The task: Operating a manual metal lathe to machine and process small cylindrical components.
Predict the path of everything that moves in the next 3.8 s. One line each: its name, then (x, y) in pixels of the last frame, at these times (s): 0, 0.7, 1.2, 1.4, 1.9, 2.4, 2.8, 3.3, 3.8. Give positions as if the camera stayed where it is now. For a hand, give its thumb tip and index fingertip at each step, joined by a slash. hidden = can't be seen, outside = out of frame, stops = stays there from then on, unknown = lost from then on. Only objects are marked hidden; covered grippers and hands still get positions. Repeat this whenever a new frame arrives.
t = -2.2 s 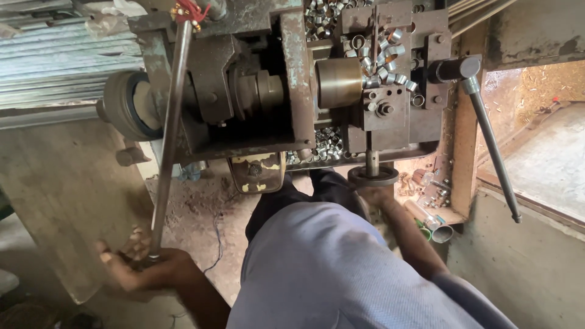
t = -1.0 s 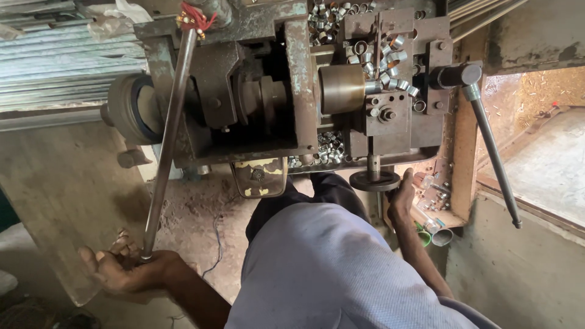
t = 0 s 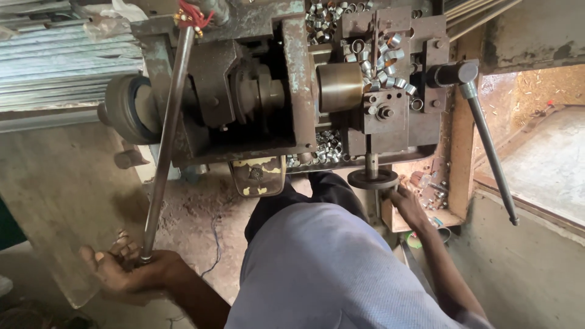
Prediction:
left hand: (121, 250)/(103, 254) (118, 257)/(101, 258) (106, 264)/(93, 254) (110, 259)/(96, 253) (113, 259)/(101, 257) (99, 265)/(88, 246) (136, 250)/(114, 261) (101, 260)/(83, 250) (103, 261)/(87, 249)
right hand: (388, 191)/(381, 193) (368, 195)/(363, 194) (406, 176)/(384, 177) (413, 171)/(385, 175) (410, 170)/(382, 182) (385, 191)/(379, 191) (363, 183)/(358, 177) (373, 188)/(370, 181) (412, 172)/(386, 176)

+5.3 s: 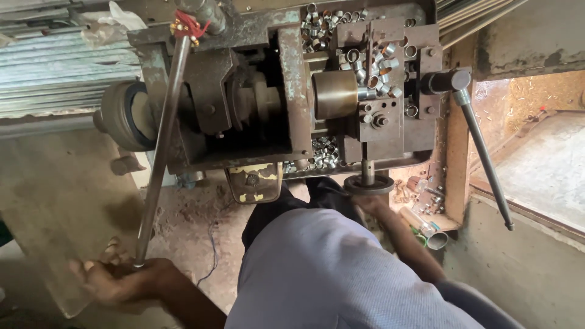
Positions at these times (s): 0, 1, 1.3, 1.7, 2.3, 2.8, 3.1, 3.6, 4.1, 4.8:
long steel lever with red tassel: (162, 149) (160, 152) (159, 153) (160, 153) (167, 155) (159, 161) (160, 157) (161, 154) (161, 150) (159, 149)
left hand: (106, 268)/(85, 265) (92, 270)/(73, 258) (94, 272)/(74, 261) (100, 272)/(80, 261) (127, 258)/(105, 271) (107, 266)/(90, 270) (96, 273)/(77, 266) (94, 269)/(76, 260) (93, 270)/(81, 254) (97, 266)/(82, 254)
right hand: (350, 192)/(349, 189) (407, 176)/(379, 185) (406, 176)/(378, 186) (347, 189)/(349, 193) (358, 191)/(351, 184) (361, 196)/(357, 194) (398, 184)/(374, 190) (408, 178)/(380, 185) (371, 191)/(366, 192) (346, 198)/(347, 199)

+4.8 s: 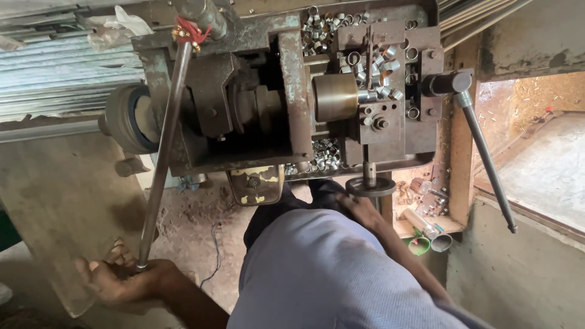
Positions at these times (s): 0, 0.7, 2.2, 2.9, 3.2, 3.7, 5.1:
left hand: (105, 270)/(90, 257) (101, 269)/(96, 259) (116, 272)/(105, 262) (113, 268)/(95, 266) (96, 271)/(83, 255) (118, 266)/(102, 268) (103, 269)/(88, 258)
right hand: (349, 199)/(351, 199) (406, 177)/(381, 181) (357, 189)/(351, 181) (385, 188)/(373, 198) (409, 176)/(381, 183) (398, 178)/(379, 194) (357, 194)/(352, 197)

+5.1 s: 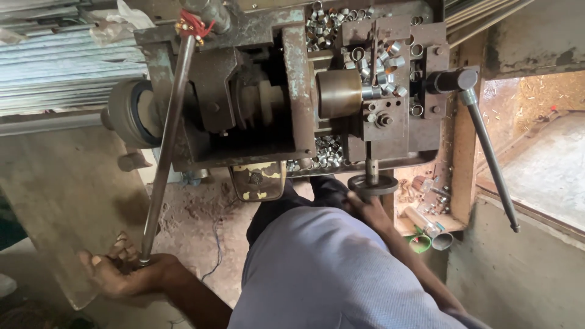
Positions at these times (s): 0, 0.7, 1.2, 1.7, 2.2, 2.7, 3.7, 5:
left hand: (102, 263)/(87, 252) (97, 269)/(86, 250) (117, 255)/(101, 258) (127, 259)/(109, 262) (108, 263)/(97, 257) (112, 260)/(106, 254) (118, 258)/(102, 262) (110, 276)/(101, 258)
right hand: (358, 191)/(354, 194) (412, 172)/(382, 181) (358, 189)/(354, 186) (363, 184)/(355, 182) (379, 188)/(372, 182) (410, 174)/(384, 179) (378, 197)/(371, 202) (410, 174)/(383, 179)

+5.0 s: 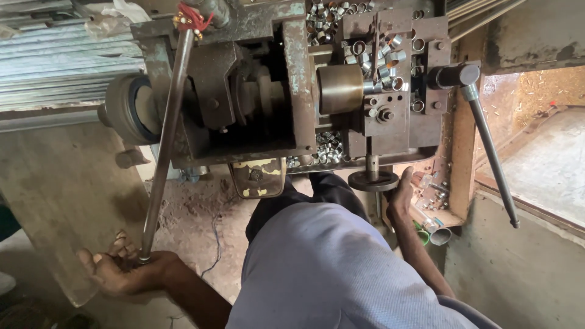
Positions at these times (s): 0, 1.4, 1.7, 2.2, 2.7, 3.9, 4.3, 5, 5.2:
left hand: (109, 271)/(100, 253) (127, 255)/(106, 262) (97, 264)/(85, 249) (106, 268)/(91, 254) (103, 266)/(92, 252) (112, 256)/(97, 258) (105, 261)/(100, 251) (99, 267)/(96, 249) (113, 263)/(100, 259)
right hand: (411, 171)/(384, 175) (361, 183)/(355, 180) (381, 190)/(375, 186) (408, 172)/(383, 176) (411, 172)/(384, 183) (362, 194)/(357, 191) (374, 183)/(363, 190) (411, 169)/(383, 179) (412, 170)/(384, 184)

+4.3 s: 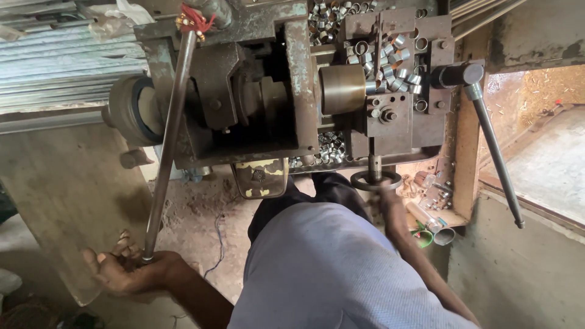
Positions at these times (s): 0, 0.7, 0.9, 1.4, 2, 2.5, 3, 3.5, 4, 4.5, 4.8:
left hand: (110, 259)/(104, 249) (103, 264)/(101, 247) (117, 260)/(105, 257) (107, 264)/(97, 247) (119, 251)/(100, 255) (124, 257)/(102, 255) (106, 263)/(102, 245) (104, 262)/(92, 247) (105, 261)/(95, 242) (111, 259)/(93, 253) (103, 263)/(89, 245)
right hand: (378, 183)/(367, 190) (415, 169)/(387, 179) (416, 171)/(388, 184) (389, 193)/(381, 196) (354, 192)/(356, 194) (383, 183)/(371, 191) (417, 170)/(393, 183) (388, 178)/(372, 192) (368, 195)/(361, 201) (353, 190)/(353, 194) (367, 186)/(367, 187)

